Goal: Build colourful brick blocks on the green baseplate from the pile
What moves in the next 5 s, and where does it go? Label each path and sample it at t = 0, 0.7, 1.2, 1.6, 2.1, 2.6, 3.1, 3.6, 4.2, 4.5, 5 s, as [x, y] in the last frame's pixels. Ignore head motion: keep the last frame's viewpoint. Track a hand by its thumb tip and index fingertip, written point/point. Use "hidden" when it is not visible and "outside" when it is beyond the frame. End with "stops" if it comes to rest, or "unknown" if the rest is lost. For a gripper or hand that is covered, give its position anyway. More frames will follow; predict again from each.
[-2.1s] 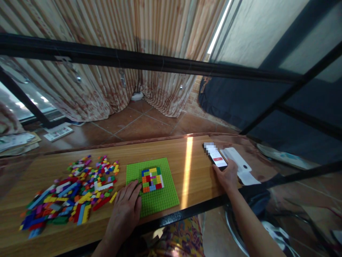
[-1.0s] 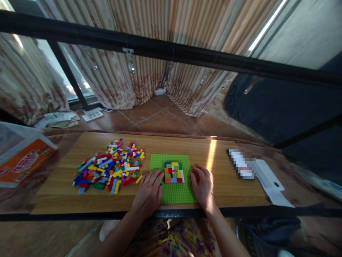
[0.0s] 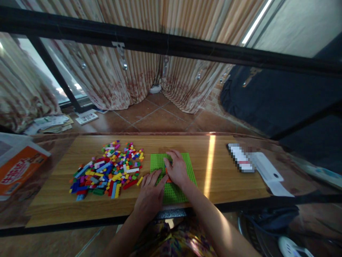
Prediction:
right hand: [166, 158]/[165, 153] [167, 159]/[163, 158] [166, 160]/[163, 160] [167, 160]/[163, 163] stops

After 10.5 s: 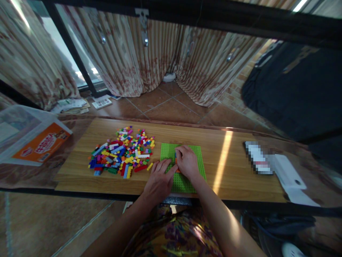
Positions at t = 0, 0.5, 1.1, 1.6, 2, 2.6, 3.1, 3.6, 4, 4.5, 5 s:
light blue brick: [97, 173] [97, 173] [97, 173] [97, 173] [108, 172] [125, 170] [140, 168] [178, 156] [179, 156] [179, 155] [182, 157]
left hand: [172, 176]/[178, 167] [172, 175]/[175, 162] [164, 175]/[169, 165] [132, 173]/[136, 168] [105, 180]/[109, 175] [98, 176]/[97, 174] [140, 171]/[141, 167] [177, 158]/[180, 155] [177, 157]/[180, 156] [176, 157]/[180, 156] [181, 157]/[182, 157]
right hand: [177, 150]/[174, 152] [179, 149]/[175, 150] [195, 159]/[192, 158] stops

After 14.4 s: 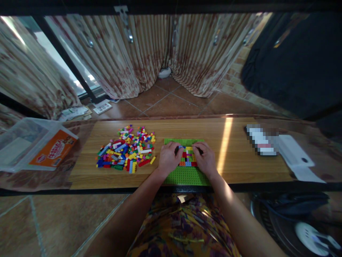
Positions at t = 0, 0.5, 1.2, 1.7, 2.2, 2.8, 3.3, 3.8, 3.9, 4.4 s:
small white brick: hidden hidden hidden hidden hidden hidden [150, 148] [189, 147] stops
left hand: [183, 148]/[182, 149] [182, 148]/[182, 149] [180, 147]/[182, 149] [180, 147]/[182, 150] [169, 153]/[172, 150] [142, 156]/[145, 153] [146, 149]/[149, 150] [186, 148]/[187, 150] [187, 147]/[188, 150] [187, 148]/[190, 149]

